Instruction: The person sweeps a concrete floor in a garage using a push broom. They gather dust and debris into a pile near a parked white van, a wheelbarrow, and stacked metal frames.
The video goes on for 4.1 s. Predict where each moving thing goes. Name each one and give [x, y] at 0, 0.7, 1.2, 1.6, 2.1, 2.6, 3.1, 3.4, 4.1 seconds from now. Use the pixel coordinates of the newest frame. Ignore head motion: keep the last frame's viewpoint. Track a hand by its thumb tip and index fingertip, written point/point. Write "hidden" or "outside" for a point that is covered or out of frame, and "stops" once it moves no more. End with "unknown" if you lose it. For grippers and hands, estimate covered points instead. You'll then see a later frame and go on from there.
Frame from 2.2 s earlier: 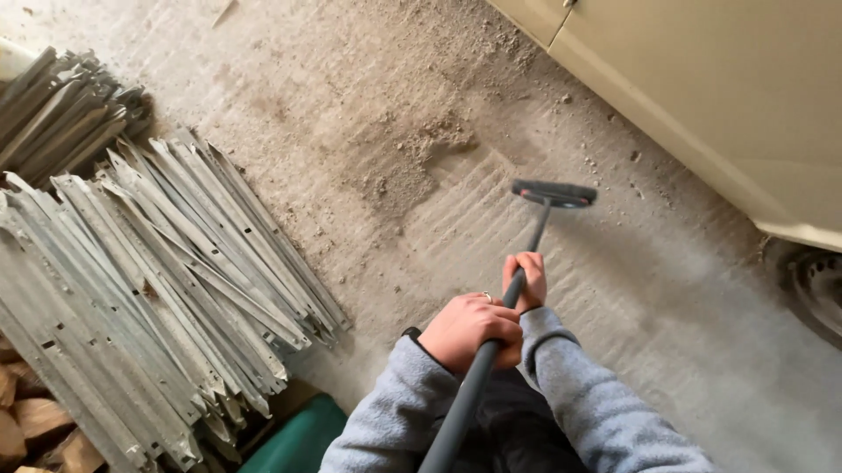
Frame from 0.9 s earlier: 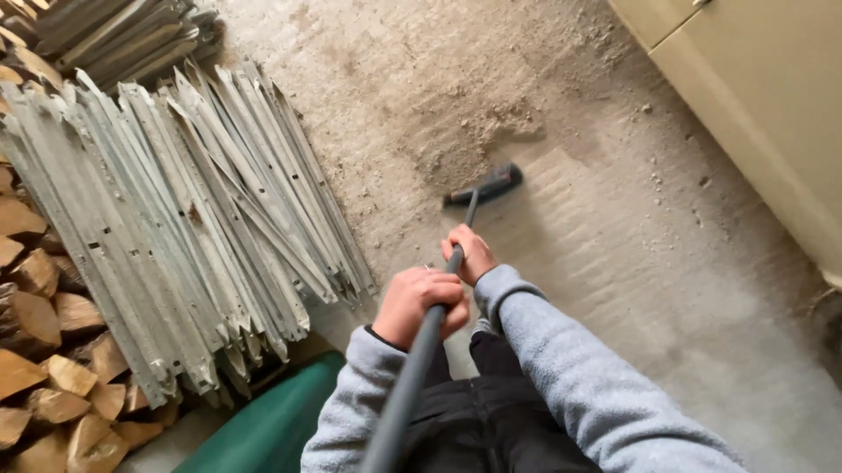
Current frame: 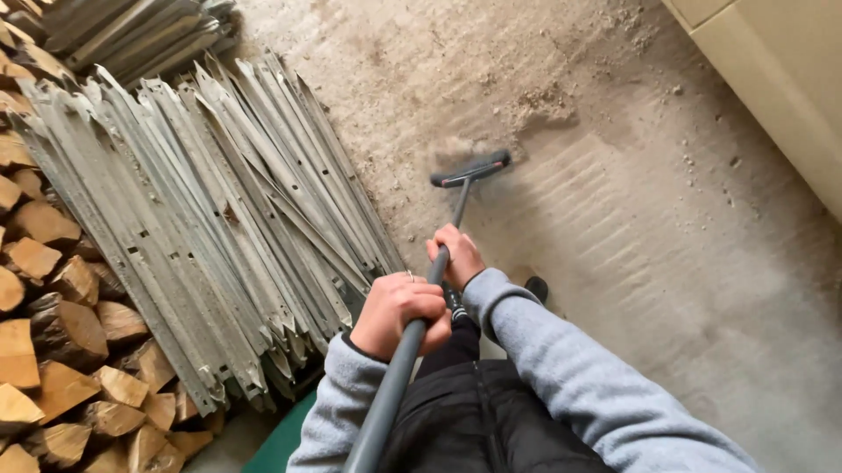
grey push broom: [439, 265] [386, 272] [371, 293] [355, 259] [360, 268] [382, 243] [440, 248] [449, 215] [647, 222]
left hand: [453, 312]/[420, 330] [392, 313]/[365, 339] [354, 303]/[328, 334] [350, 302]/[329, 331] [339, 290]/[318, 317] [372, 281]/[345, 309] [437, 263]/[410, 280] [467, 250]/[441, 267] [721, 234]/[673, 241]
right hand: [425, 244]/[438, 253] [376, 249]/[388, 256] [367, 285]/[383, 290] [350, 236]/[363, 241] [361, 254]/[374, 262] [380, 221]/[395, 228] [434, 246]/[445, 245] [426, 203]/[440, 210] [601, 205]/[607, 218]

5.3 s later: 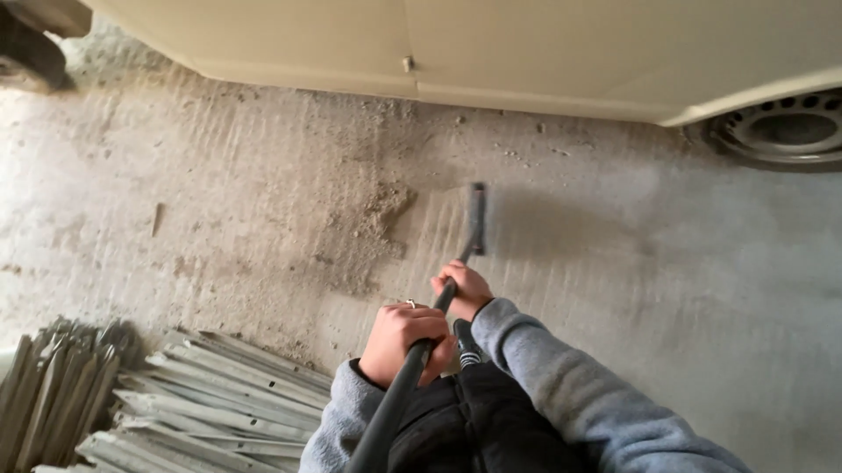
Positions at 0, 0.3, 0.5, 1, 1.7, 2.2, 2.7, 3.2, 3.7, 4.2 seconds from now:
grey push broom: [446, 296] [410, 310] [372, 315] [375, 321] [336, 333] [328, 349] [347, 354] [289, 363] [264, 375] [228, 374]
left hand: [452, 338]/[432, 352] [401, 340]/[382, 363] [371, 350]/[347, 377] [343, 361]/[324, 386] [304, 384]/[295, 404] [316, 376]/[313, 405] [320, 387]/[312, 417] [250, 401]/[243, 435] [191, 423]/[187, 453] [164, 425]/[158, 456]
right hand: [433, 279]/[445, 290] [406, 299]/[419, 300] [367, 308]/[381, 307] [384, 304]/[399, 305] [350, 319]/[363, 320] [339, 347]/[345, 342] [359, 347]/[367, 342] [305, 346]/[317, 345] [294, 348]/[309, 353] [256, 353]/[271, 355]

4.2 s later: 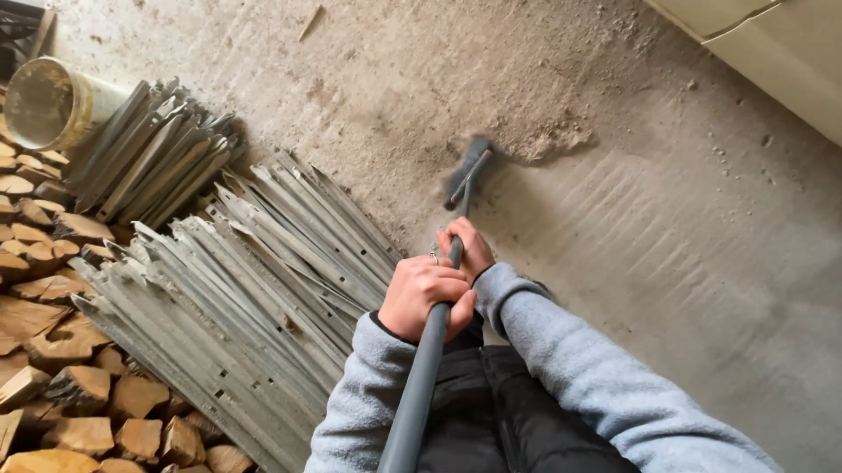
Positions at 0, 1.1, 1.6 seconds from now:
grey push broom: [455, 250] [455, 262] [426, 246]
left hand: [476, 289]/[442, 313] [444, 272]/[422, 303] [430, 281]/[404, 312]
right hand: [437, 233]/[449, 241] [447, 251]/[460, 258] [412, 234]/[427, 240]

